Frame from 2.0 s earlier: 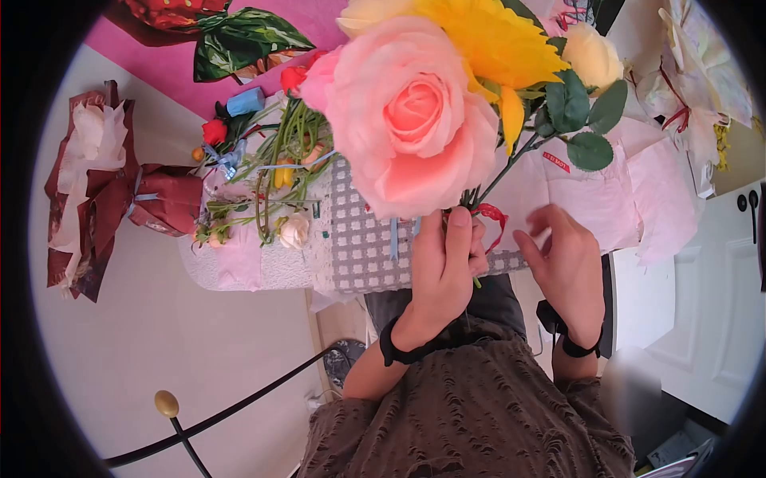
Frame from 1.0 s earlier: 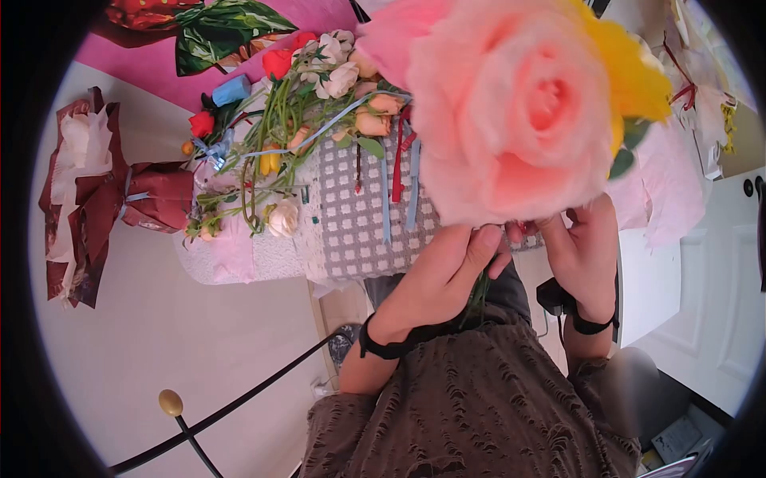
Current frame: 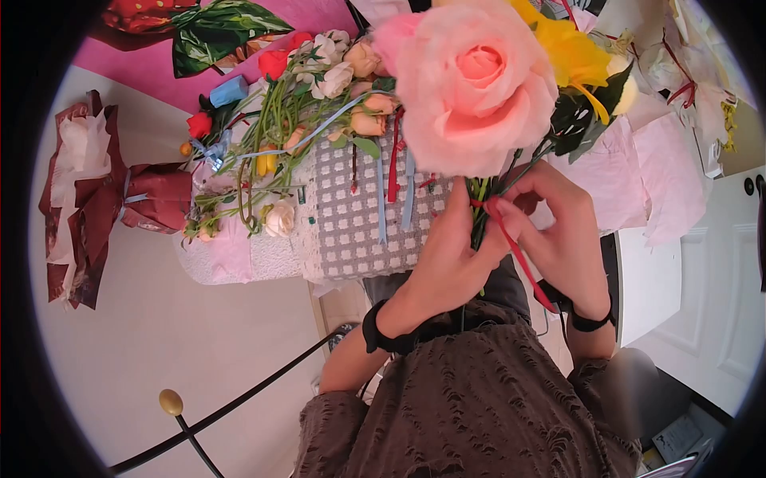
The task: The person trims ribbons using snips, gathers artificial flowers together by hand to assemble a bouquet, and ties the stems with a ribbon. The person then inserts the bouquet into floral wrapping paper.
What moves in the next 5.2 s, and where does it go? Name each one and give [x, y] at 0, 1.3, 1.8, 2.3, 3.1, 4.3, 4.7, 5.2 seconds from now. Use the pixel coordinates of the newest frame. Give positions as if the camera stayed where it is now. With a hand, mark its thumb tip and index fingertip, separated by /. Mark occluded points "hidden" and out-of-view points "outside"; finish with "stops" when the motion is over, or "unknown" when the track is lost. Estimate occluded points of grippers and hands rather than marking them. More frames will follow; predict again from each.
mixed artificial flower bouquet: [497, 108] [473, 121] [493, 118] [514, 103] [509, 143] [498, 156] [495, 151] [491, 153]
red printed ribbon: [493, 212] [465, 186] [487, 203] [530, 171] [597, 184] [559, 217] [554, 210] [553, 209]
left hand: [508, 220]/[492, 184] [451, 181]/[462, 205] [461, 192]/[469, 196] [512, 188]/[523, 173] [586, 216]/[593, 193] [557, 228]/[546, 224] [560, 229]/[548, 224] [551, 226]/[546, 218]
right hand: [499, 210]/[514, 195] [502, 191]/[496, 179] [523, 204]/[510, 190] [531, 197]/[519, 173] [581, 201]/[565, 182] [585, 238]/[584, 219] [586, 235]/[572, 208] [573, 237]/[567, 213]

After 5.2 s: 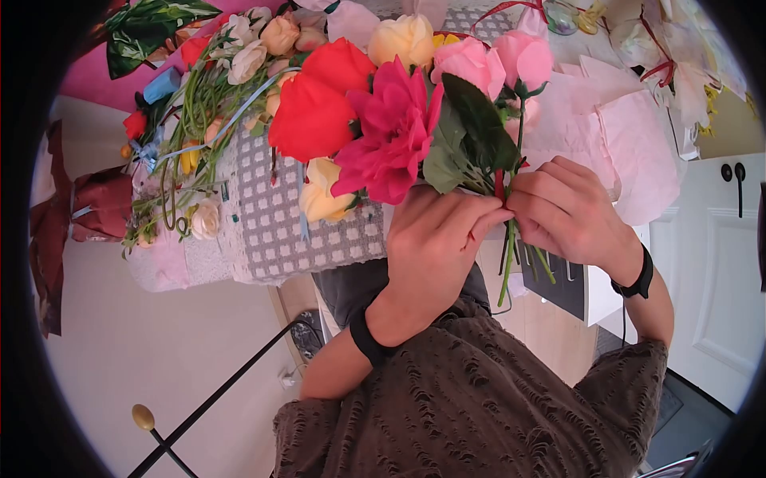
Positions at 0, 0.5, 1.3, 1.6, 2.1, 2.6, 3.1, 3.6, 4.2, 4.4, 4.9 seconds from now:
mixed artificial flower bouquet: [421, 129] [424, 126] [430, 132] [430, 133] [434, 134] [439, 131] [528, 40] hidden [632, 26] [603, 30] [551, 3]
red printed ribbon: [500, 195] [507, 196] [509, 195] [506, 205] [502, 207] [504, 211] [555, 220] [560, 243] hidden hidden hidden
left hand: [497, 216]/[490, 206] [503, 204]/[499, 195] [510, 207]/[500, 201] [485, 207]/[476, 206] [479, 208]/[469, 205] [408, 255]/[389, 217] [470, 274]/[447, 207] [601, 236]/[592, 172] [504, 148]/[540, 132] [494, 156]/[531, 136] [501, 148]/[511, 117]
right hand: [527, 227]/[518, 200] [526, 214]/[535, 201] [524, 209]/[529, 205] [530, 207]/[543, 204] [531, 209]/[541, 203] [504, 228]/[508, 194] [565, 255]/[551, 211] [660, 213]/[626, 207] [561, 200]/[590, 135] [497, 180]/[522, 108] [492, 141]/[482, 95]

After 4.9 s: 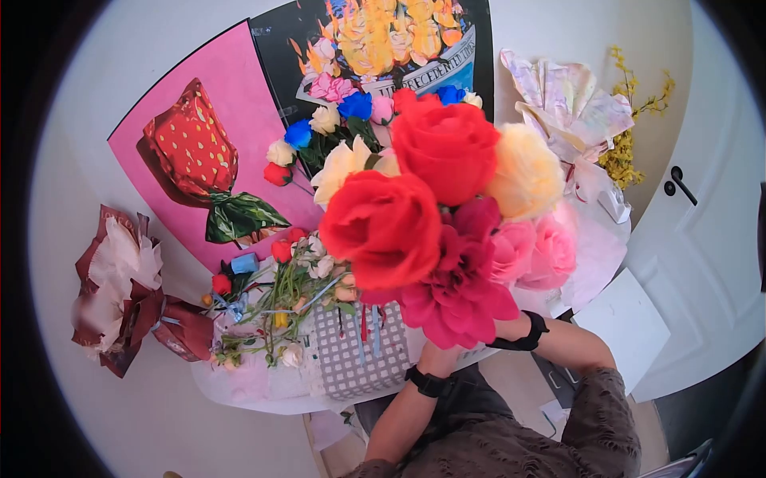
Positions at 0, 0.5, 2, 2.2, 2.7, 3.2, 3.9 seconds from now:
mixed artificial flower bouquet: [452, 215] [454, 232] [471, 219] [470, 215] [475, 216] [479, 228] [488, 252]
left hand: [454, 293]/[460, 277] [391, 250]/[374, 176] [462, 245]/[496, 195] [472, 246]/[507, 199] [487, 230]/[525, 203] [394, 166]/[385, 145] [403, 200]/[423, 192]

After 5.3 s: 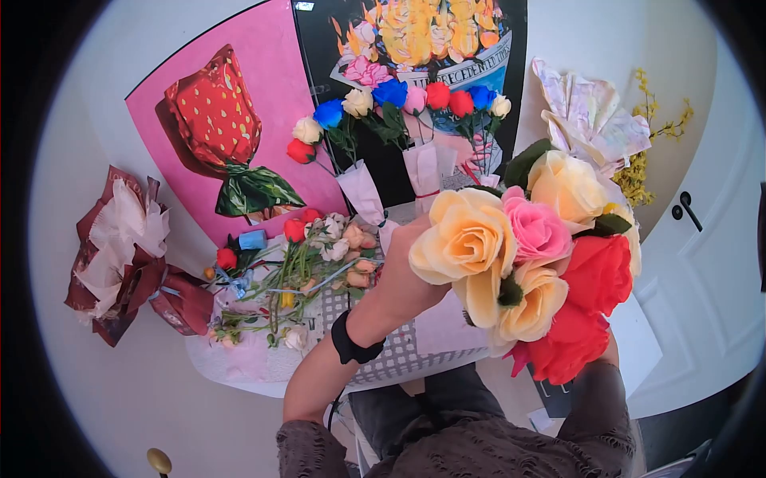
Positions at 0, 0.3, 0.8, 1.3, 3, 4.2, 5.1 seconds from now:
mixed artificial flower bouquet: [533, 257] [526, 273] [538, 294] [513, 296] [485, 252] [481, 266] [503, 260]
left hand: [474, 264]/[473, 221] [475, 280]/[474, 244] [502, 326]/[493, 239] [476, 303]/[490, 247] [475, 335]/[488, 301] [448, 357]/[439, 345] [466, 327]/[411, 192]
right hand: [495, 260]/[478, 227] [495, 258]/[478, 225] [499, 253]/[480, 222] [513, 260]/[492, 230] [518, 257]/[520, 235] [466, 326]/[464, 301] [517, 337]/[512, 312]

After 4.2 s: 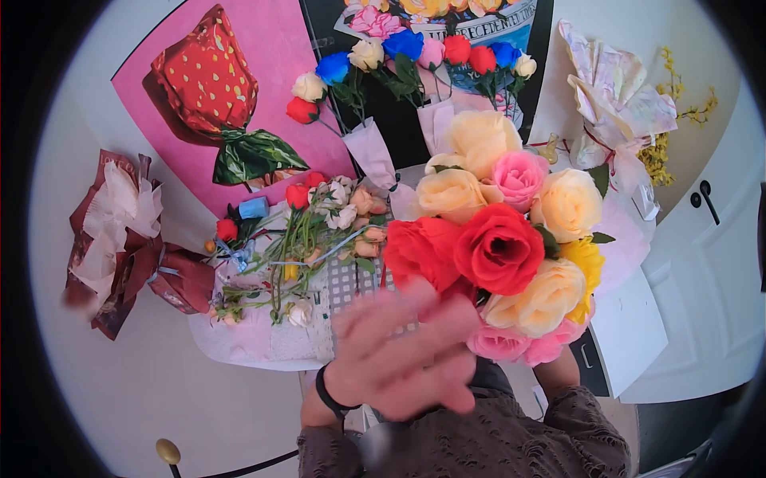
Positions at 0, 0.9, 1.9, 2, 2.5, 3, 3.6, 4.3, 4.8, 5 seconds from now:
mixed artificial flower bouquet: [503, 239] [535, 239] [534, 256] [526, 264] [513, 249] [495, 168] [510, 187] [564, 206] [553, 224] [544, 250]
left hand: [478, 364]/[469, 350] [507, 336]/[442, 156] [462, 278]/[486, 239] [462, 273]/[480, 227] [435, 169]/[433, 138] [457, 220]/[482, 209] [448, 280]/[466, 257] [480, 347]/[487, 271] [453, 271]/[446, 250] [443, 265]/[435, 246]
right hand: [485, 304]/[483, 277] [537, 318]/[533, 292] [546, 282]/[537, 252] [543, 259]/[533, 229] [537, 265]/[527, 230] [523, 257]/[509, 218] [508, 268]/[516, 221] [512, 256]/[515, 217] [504, 258]/[508, 218] [503, 256]/[507, 217]

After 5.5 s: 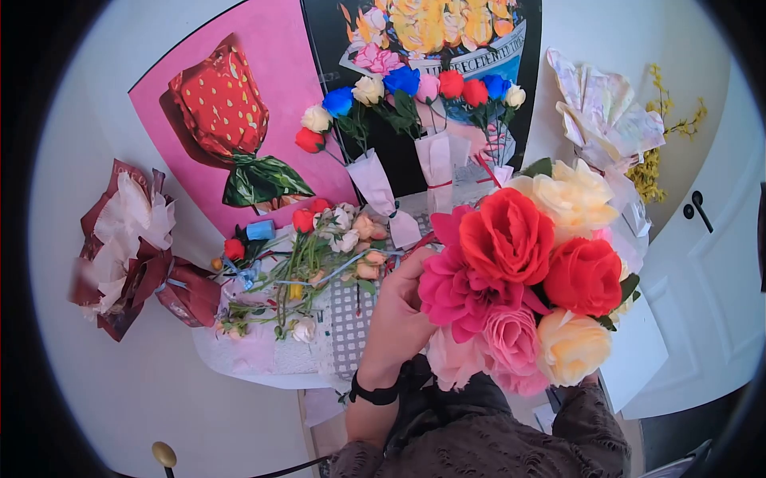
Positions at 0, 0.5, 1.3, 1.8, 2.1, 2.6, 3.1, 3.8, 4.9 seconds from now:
mixed artificial flower bouquet: [527, 275] [531, 262] [534, 214] [537, 220] [532, 213] [531, 238] [522, 235] [513, 254] [522, 247]
left hand: [464, 301]/[454, 255] [485, 349]/[463, 266] [496, 275]/[467, 240] [499, 293]/[471, 247] [488, 296]/[484, 279] unknown
right hand: [493, 274]/[499, 239] [485, 283]/[491, 247] [493, 285]/[501, 249] [498, 271]/[508, 234] [504, 268]/[516, 231] [506, 262]/[516, 225] [502, 252]/[510, 216] [494, 244]/[498, 210] [480, 259]/[479, 229]

